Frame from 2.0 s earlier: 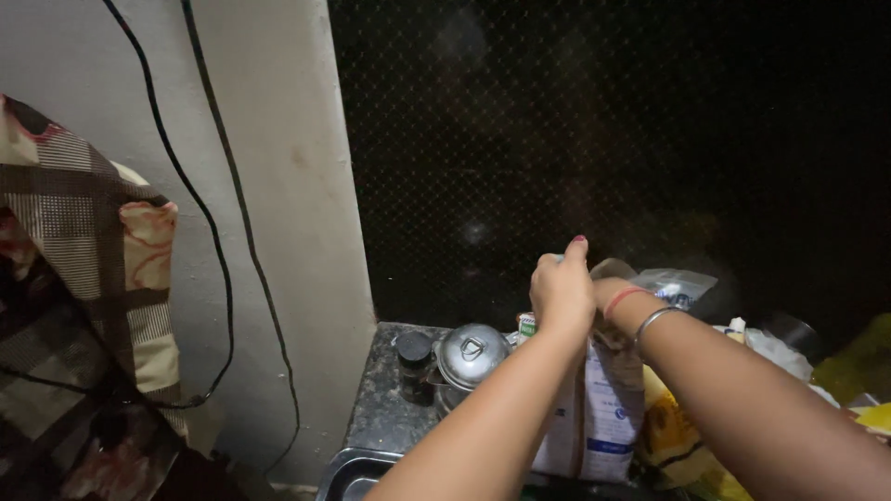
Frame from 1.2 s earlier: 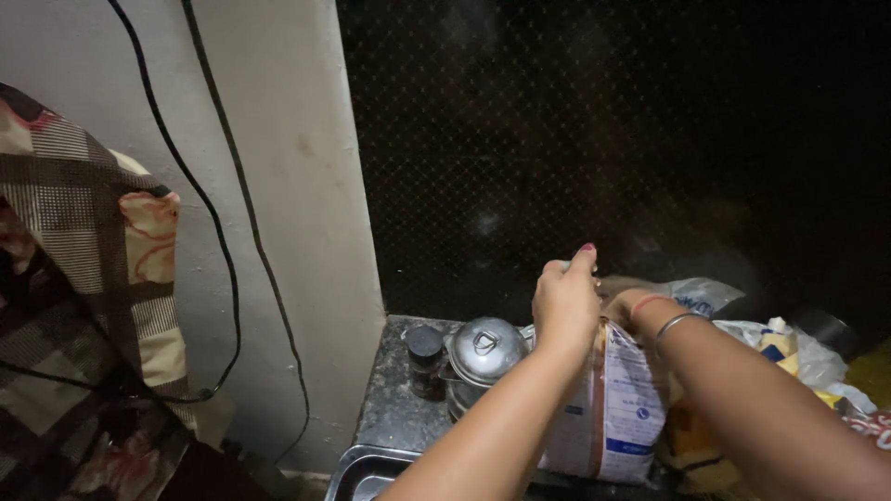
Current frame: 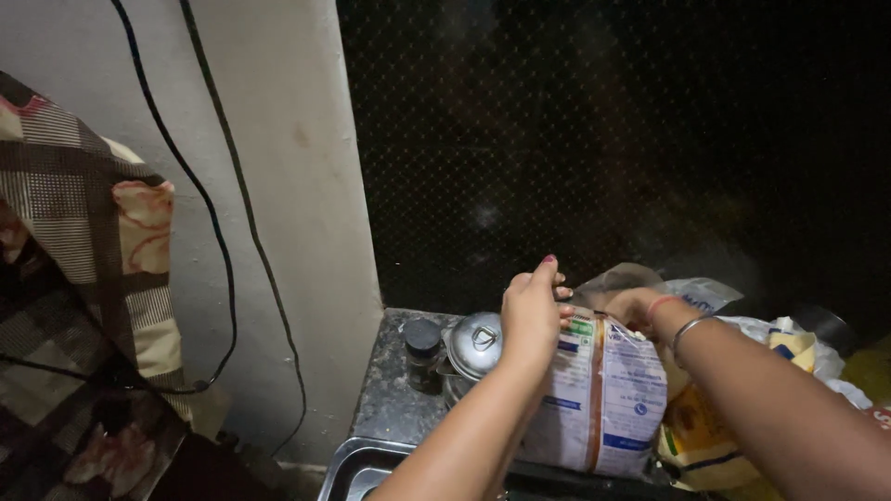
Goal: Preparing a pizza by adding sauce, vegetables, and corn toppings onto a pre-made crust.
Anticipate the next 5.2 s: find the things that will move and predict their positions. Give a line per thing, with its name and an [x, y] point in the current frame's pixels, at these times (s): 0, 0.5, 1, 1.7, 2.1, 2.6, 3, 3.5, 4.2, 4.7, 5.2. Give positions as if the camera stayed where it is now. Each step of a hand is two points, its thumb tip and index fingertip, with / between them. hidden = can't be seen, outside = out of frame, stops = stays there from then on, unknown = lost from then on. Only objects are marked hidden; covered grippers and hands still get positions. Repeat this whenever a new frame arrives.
clear plastic cheese bag: [651, 289] [661, 280] [653, 282] [673, 353] stops
handful of diced cheese: hidden hidden [602, 282] outside outside outside outside outside outside outside outside
left hand: [550, 259]/[563, 281] [535, 260]/[550, 279] [517, 283]/[535, 300] outside outside outside outside outside outside outside outside
right hand: [596, 333]/[589, 333] [595, 302]/[587, 310] [602, 270]/[590, 285] outside outside outside outside outside outside outside outside

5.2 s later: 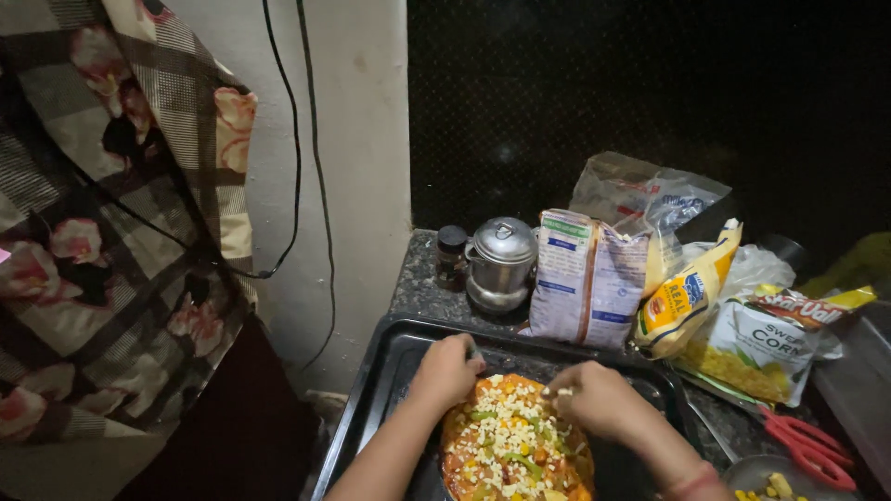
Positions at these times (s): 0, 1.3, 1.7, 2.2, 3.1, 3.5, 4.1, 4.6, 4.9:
handful of diced cheese: [554, 394] [529, 471] [490, 459] [470, 429] [478, 378] [513, 400] hidden hidden hidden
left hand: [483, 364]/[472, 356] [445, 374]/[465, 368] [430, 369]/[458, 365] [413, 373]/[451, 364] [403, 364]/[448, 360] [398, 352]/[450, 353] [427, 356]/[490, 351] [411, 354]/[467, 342] [410, 355]/[462, 338]
right hand: [560, 404]/[556, 395] [540, 486]/[521, 468] [499, 472]/[481, 452] [482, 437]/[463, 423] [485, 377]/[484, 363] [519, 397]/[510, 385] [566, 460]/[542, 436] [542, 429]/[535, 407] [521, 410]/[518, 390]

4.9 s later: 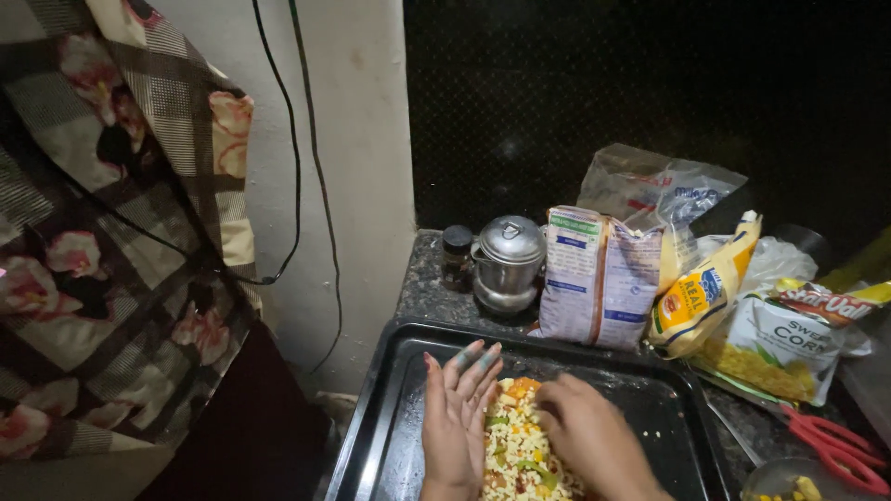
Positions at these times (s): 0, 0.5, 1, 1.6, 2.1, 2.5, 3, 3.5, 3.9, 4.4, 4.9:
clear plastic cheese bag: [656, 192] [656, 192] [656, 192] [656, 192] [656, 192] [656, 192] [656, 192] [656, 192] [656, 192] [656, 192] [681, 176]
left hand: [423, 364]/[476, 344] [452, 355]/[506, 338] [422, 344]/[474, 326] [481, 380]/[472, 376] [490, 378]/[481, 374] [469, 418]/[471, 408] [429, 462]/[423, 444] [435, 463]/[426, 439] [432, 460]/[424, 442] [538, 357]/[526, 337] [623, 170]/[596, 155]
right hand: [540, 417]/[536, 395] [570, 420]/[577, 406] [585, 440]/[565, 413] [606, 420]/[610, 411] [621, 436]/[617, 406] [587, 452]/[580, 427] [576, 432]/[577, 405] [576, 461]/[572, 442] [656, 415]/[666, 404] [580, 397]/[573, 348] [623, 204]/[619, 187]

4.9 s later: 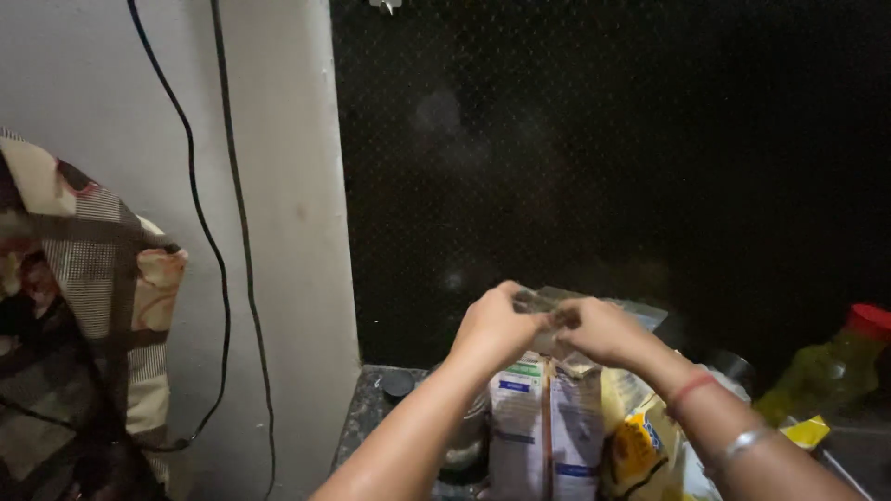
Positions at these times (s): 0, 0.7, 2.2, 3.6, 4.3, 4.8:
left hand: [549, 316]/[526, 296] [546, 300]/[529, 283] [556, 267]/[550, 261] [504, 307]/[503, 296] outside outside
right hand: [559, 334]/[555, 315] [562, 308]/[559, 293] [536, 316]/[542, 318] [565, 331]/[562, 320] outside outside

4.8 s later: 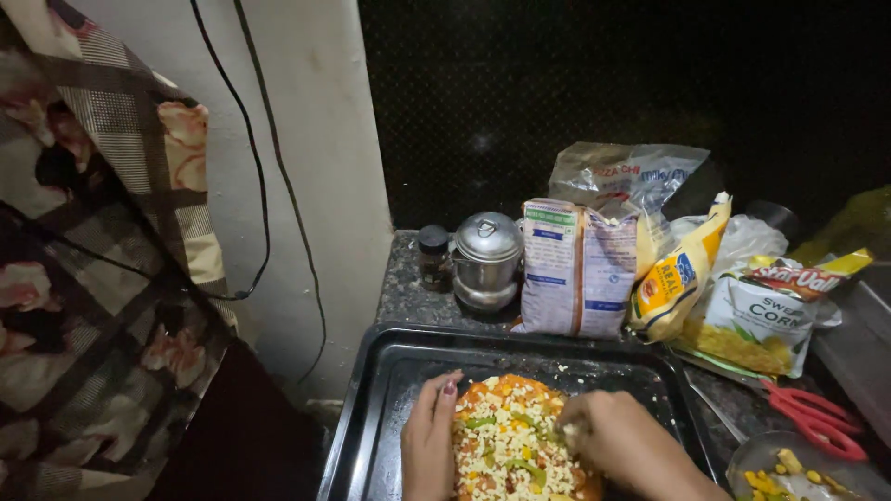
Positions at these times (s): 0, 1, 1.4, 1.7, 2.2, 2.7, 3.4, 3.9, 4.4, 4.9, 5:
handful of diced cheese: [568, 431] [475, 413] [527, 406] hidden hidden hidden hidden hidden hidden hidden hidden
pinch of corn and chopped vegetables: hidden hidden hidden hidden hidden hidden [768, 489] [614, 445] [489, 439] [515, 427] [514, 422]
left hand: [447, 387]/[456, 380] [441, 394]/[459, 380] [453, 401]/[470, 388] [456, 403]/[474, 390] [478, 391]/[497, 379] [512, 393]/[528, 378] [454, 421]/[461, 400] [468, 425]/[468, 402] [438, 423]/[450, 394] [432, 420]/[447, 394] [439, 417]/[450, 393]
right hand: [570, 440]/[557, 423] [482, 411]/[466, 398] [536, 412]/[520, 394] [564, 434]/[535, 402] [559, 468]/[544, 434] [789, 463]/[792, 422] [771, 499]/[764, 470] [615, 457]/[609, 452] [498, 449]/[491, 435] [521, 438]/[508, 419] [519, 428]/[517, 411]

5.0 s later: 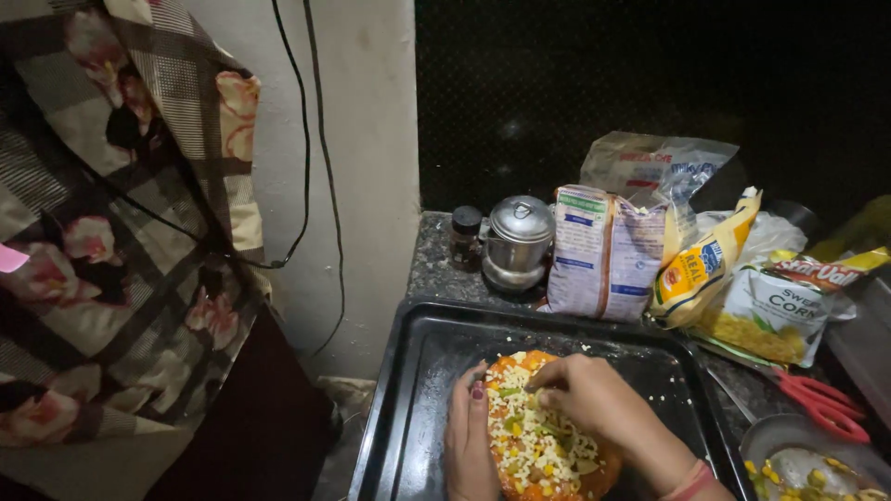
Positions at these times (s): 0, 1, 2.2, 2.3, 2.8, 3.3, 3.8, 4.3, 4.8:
pinch of corn and chopped vegetables: [540, 395] [523, 362] hidden hidden hidden hidden hidden hidden hidden
handful of corn and chopped vegetables: hidden hidden hidden hidden hidden [817, 495] [767, 452] [531, 419] [534, 385]
left hand: [475, 385]/[482, 366] [506, 413]/[492, 374] [483, 376]/[484, 356] [479, 376]/[482, 355] [472, 370]/[475, 351] [476, 370]/[478, 351] [484, 364]/[490, 352] [476, 372]/[488, 357] [469, 367]/[493, 356]
right hand: [546, 400]/[543, 386] [542, 369]/[529, 356] outside/[863, 479] outside/[850, 492] outside/[800, 463] [820, 485]/[814, 485] [768, 445]/[752, 439] [539, 431]/[521, 414] [539, 399]/[527, 387]

